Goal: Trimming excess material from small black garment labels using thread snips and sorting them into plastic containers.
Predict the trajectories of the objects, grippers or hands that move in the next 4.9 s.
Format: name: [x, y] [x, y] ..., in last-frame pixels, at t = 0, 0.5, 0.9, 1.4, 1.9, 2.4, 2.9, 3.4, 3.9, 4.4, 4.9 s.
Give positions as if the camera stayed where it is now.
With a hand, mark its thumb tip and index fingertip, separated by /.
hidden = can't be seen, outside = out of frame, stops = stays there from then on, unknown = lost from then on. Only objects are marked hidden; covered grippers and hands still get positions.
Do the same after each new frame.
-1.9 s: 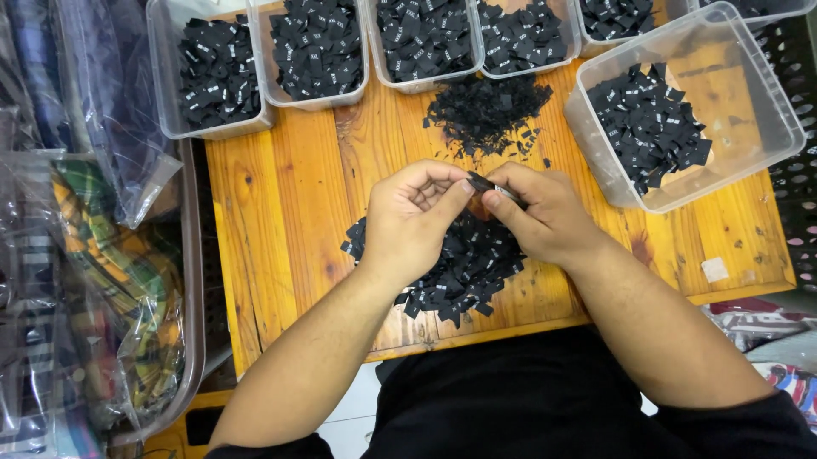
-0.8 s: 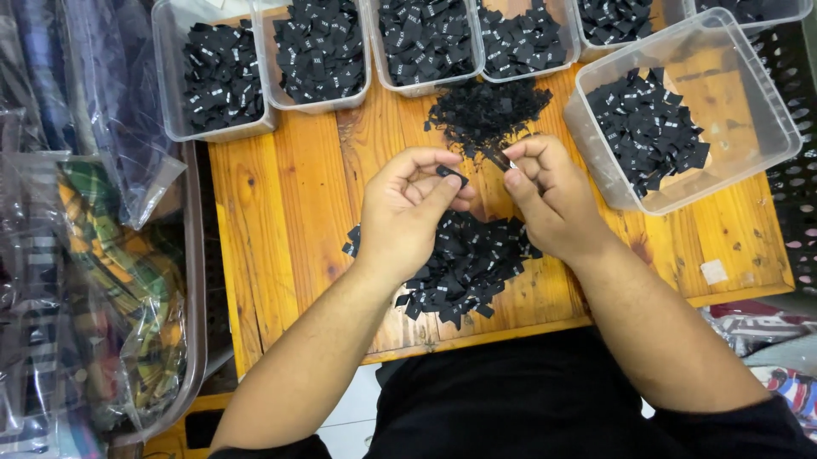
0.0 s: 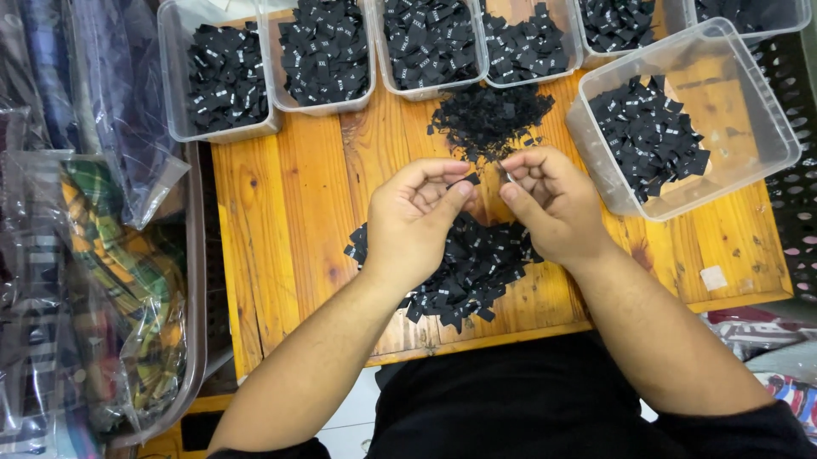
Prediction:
thread snips: [508, 177] [518, 181] [524, 190] [503, 178] [503, 191] [512, 182] [502, 188] stops
small black garment label: [470, 179] [482, 185] [484, 191] [458, 171] [466, 175] [465, 172] [465, 174] stops
left hand: [465, 185]/[464, 166] [474, 189]/[475, 172] [480, 193]/[481, 178] [454, 172]/[456, 167] [461, 180]/[465, 171] [459, 177]/[463, 168] [460, 180]/[464, 172] [466, 184]/[468, 175] stops
right hand: [508, 183]/[508, 161] [491, 190]/[493, 178] [487, 197]/[487, 187] [504, 187]/[503, 161] [491, 200]/[498, 173] [504, 184]/[508, 161] [493, 191]/[501, 175] [496, 194]/[504, 183] [493, 193]/[502, 184] stops

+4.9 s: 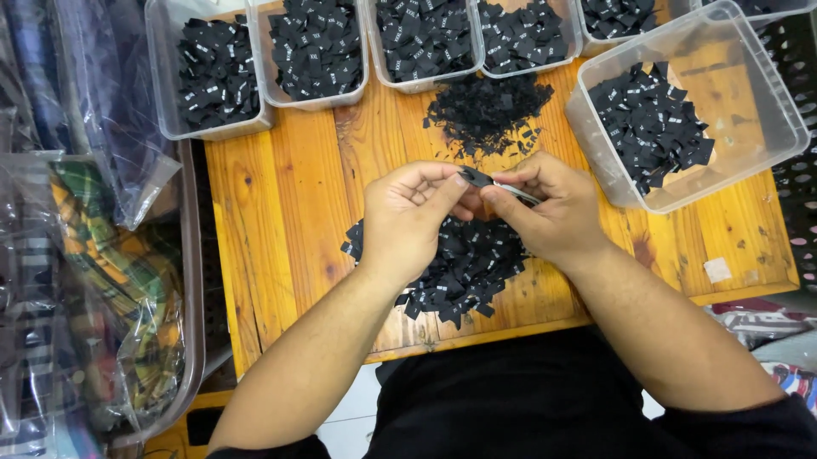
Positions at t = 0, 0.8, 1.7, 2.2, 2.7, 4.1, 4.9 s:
thread snips: [499, 187] [512, 169] [523, 168] [725, 125] [543, 191] [545, 213] [556, 190]
small black garment label: [465, 173] [473, 155] [493, 173] hidden hidden hidden hidden
small black garment label: hidden hidden hidden hidden hidden [490, 211] [502, 182]
left hand: [462, 177]/[464, 171] [465, 159]/[468, 152] [463, 183]/[478, 158] [442, 204]/[457, 193] [420, 225]/[424, 202] [477, 224]/[483, 207] [466, 157]/[475, 155]
right hand: [486, 187]/[496, 177] [498, 159]/[502, 153] [505, 169]/[514, 159] [707, 120]/[764, 63] [539, 200]/[542, 172] [505, 210]/[505, 206] [520, 178]/[522, 175]

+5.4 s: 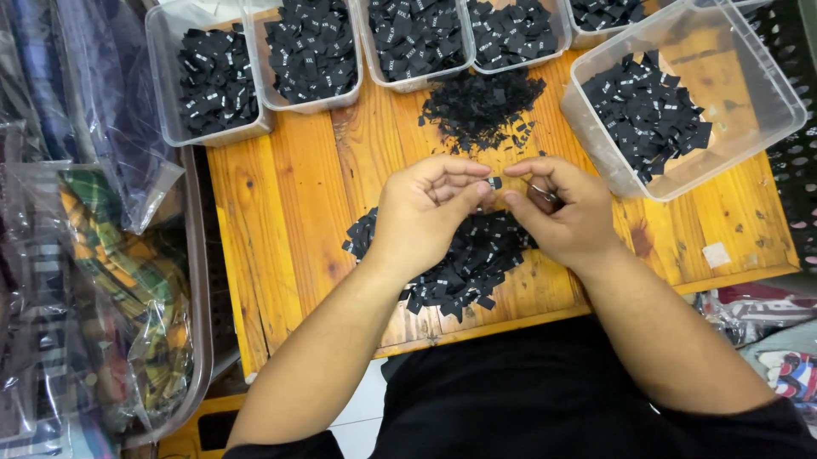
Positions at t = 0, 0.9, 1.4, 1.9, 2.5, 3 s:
thread snips: [544, 194] [549, 194] [551, 190] [548, 195] [524, 184] [521, 195]
small black garment label: [493, 184] [503, 189] [496, 187] [506, 197] [465, 168] [480, 173]
left hand: [486, 187]/[488, 169] [495, 190]/[499, 176] [489, 189]/[489, 175] [500, 200]/[502, 186] [469, 171]/[464, 154] [477, 182]/[476, 173]
right hand: [507, 190]/[510, 172] [510, 187]/[510, 181] [514, 183]/[510, 176] [510, 188]/[509, 187] [527, 188]/[503, 175] [512, 203]/[514, 183]

